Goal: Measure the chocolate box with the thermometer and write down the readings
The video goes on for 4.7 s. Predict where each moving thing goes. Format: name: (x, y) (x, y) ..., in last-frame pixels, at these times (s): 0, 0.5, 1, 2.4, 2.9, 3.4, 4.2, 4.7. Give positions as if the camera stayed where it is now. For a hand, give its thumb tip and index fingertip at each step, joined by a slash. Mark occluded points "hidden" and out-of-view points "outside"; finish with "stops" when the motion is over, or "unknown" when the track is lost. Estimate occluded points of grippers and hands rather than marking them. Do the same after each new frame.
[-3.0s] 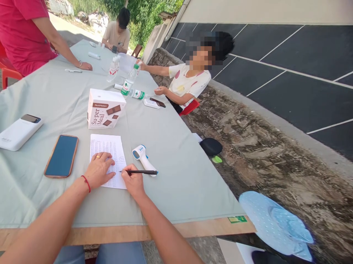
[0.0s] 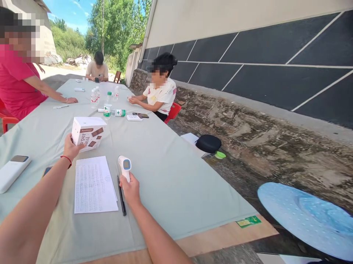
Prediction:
white Super Meal chocolate box: (89, 133) (95, 159) (97, 161) (98, 162) (89, 142) (85, 135) (86, 138) (86, 138)
white and blue infrared thermometer: (125, 168) (120, 162) (111, 168) (119, 168) (139, 172) (134, 171) (133, 170) (133, 178)
left hand: (86, 145)/(76, 135) (90, 169)/(86, 162) (92, 171)/(86, 162) (93, 173)/(90, 165) (86, 154)/(77, 148) (80, 147)/(70, 141) (94, 181)/(93, 174) (101, 199)/(101, 188)
right hand: (121, 176)/(122, 181) (114, 172)/(116, 172) (106, 173)/(105, 174) (115, 174)/(115, 180) (133, 176)/(134, 183) (130, 176)/(130, 179) (133, 179)/(135, 170) (122, 187)/(118, 181)

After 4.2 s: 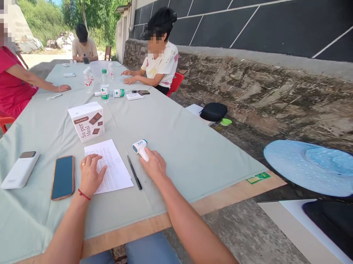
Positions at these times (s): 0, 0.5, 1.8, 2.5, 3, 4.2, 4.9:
white and blue infrared thermometer: (141, 150) (143, 157) stops
black pen: (135, 172) (132, 176) (129, 178) (128, 178) (129, 177) stops
left hand: (104, 166)/(103, 159) (114, 181)/(112, 171) (115, 181)/(116, 180) stops
right hand: (142, 158)/(143, 149) (133, 166)/(128, 162) (121, 177)/(125, 179) stops

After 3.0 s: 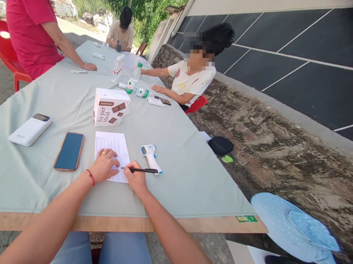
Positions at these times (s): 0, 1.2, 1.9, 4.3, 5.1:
white Super Meal chocolate box: (111, 107) (111, 107) (111, 107) (119, 131) (122, 133)
white and blue infrared thermometer: (151, 157) (151, 157) (151, 157) (135, 142) (139, 143)
black pen: (141, 170) (141, 170) (142, 169) hidden (145, 176)
left hand: (117, 170)/(117, 169) (117, 170)/(117, 169) (117, 170)/(117, 169) (112, 140)/(105, 129) (113, 143)/(102, 128)
right hand: (126, 168)/(128, 171) (126, 167)/(128, 171) (127, 167)/(129, 170) (130, 147)/(126, 148) (133, 149)/(129, 146)

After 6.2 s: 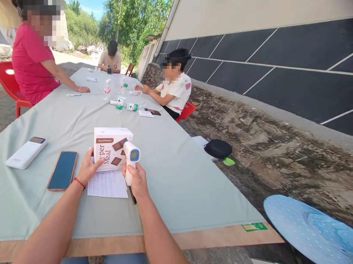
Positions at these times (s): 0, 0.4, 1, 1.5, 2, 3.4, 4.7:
white Super Meal chocolate box: (112, 148) (97, 124) stops
white and blue infrared thermometer: (131, 158) (157, 167) (151, 168) (141, 166) (141, 171) stops
black pen: (132, 195) (132, 195) (132, 195) (132, 195) (126, 177) (132, 185) (134, 186)
left hand: (105, 158)/(100, 149) (97, 136)/(88, 130) (96, 144)/(84, 132) (105, 166)/(106, 158) (109, 173)/(110, 169) (112, 185)/(113, 179) (112, 185)/(112, 179)
right hand: (127, 165)/(125, 169) (150, 172)/(148, 175) (145, 173)/(142, 171) (140, 173)/(145, 169) (131, 179)/(128, 172) (121, 184)/(122, 187) (121, 184)/(122, 187)

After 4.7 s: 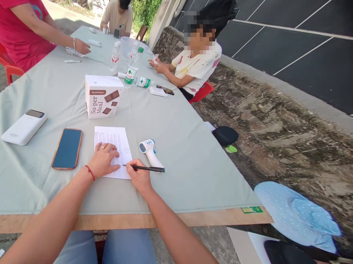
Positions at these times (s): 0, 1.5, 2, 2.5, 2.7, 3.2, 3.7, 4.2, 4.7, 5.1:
white Super Meal chocolate box: (104, 97) (104, 97) (104, 97) (104, 97) (104, 97) (104, 97) (104, 97) (104, 97) (108, 116) (113, 138)
white and blue infrared thermometer: (150, 153) (150, 153) (150, 153) (150, 153) (147, 148) stops
black pen: (145, 168) (146, 168) (146, 168) (134, 169) (137, 171) stops
left hand: (118, 166)/(117, 159) (118, 166)/(118, 159) (117, 166)/(117, 159) (116, 165)/(117, 159) (115, 160)/(116, 156) (109, 152)/(111, 151) (109, 153)/(111, 152) (111, 148)/(108, 137) unknown
right hand: (127, 165)/(128, 168) (130, 165)/(130, 168) (130, 165)/(131, 168) (141, 161)/(131, 153) (148, 159)/(142, 149) (147, 157)/(150, 152) stops

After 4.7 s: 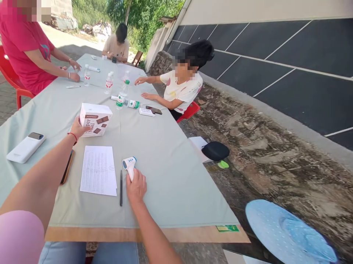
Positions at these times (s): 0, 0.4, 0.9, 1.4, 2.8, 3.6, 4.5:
white Super Meal chocolate box: (95, 141) (96, 162) (99, 167) (100, 166) (98, 165) (100, 130) (100, 128)
white and blue infrared thermometer: (130, 166) (130, 167) (116, 178) (107, 175) (105, 174) (135, 178) (137, 176)
right hand: (130, 174)/(133, 169) (130, 174)/(133, 169) (115, 186)/(113, 191) (100, 181)/(103, 184) (100, 180)/(102, 183) (130, 183)/(131, 186) (124, 185)/(126, 182)

